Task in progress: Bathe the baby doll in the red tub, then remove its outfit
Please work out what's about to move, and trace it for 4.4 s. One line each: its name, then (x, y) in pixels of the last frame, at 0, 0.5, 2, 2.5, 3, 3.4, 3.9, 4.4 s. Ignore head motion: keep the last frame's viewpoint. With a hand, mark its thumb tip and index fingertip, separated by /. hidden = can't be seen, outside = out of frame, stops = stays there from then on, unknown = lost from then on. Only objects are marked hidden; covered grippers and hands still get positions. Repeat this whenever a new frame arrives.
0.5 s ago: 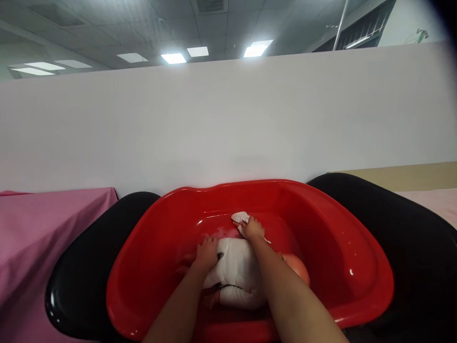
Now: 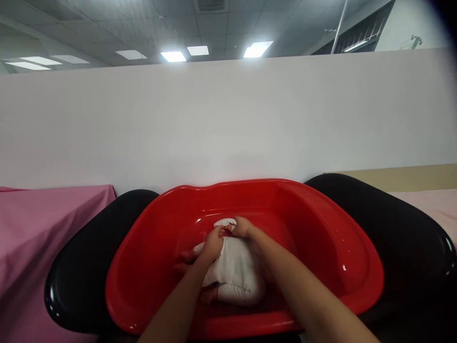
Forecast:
small white washcloth: (225, 223) (234, 229) (247, 221) (247, 223) (255, 210) (264, 223) (260, 209) (246, 230)
left hand: (220, 240)/(225, 227) (238, 239)/(236, 231) (233, 236)/(235, 233) (233, 236)/(235, 234) (233, 235)/(235, 235) (233, 235)/(235, 234) (233, 235)/(234, 236) (233, 235)/(236, 232)
right hand: (227, 228)/(233, 226) (233, 226)/(237, 229) (246, 209)/(245, 213) (248, 214)/(246, 216) (257, 197)/(253, 198) (265, 197)/(263, 199) (268, 186)/(266, 187) (240, 220)/(242, 217)

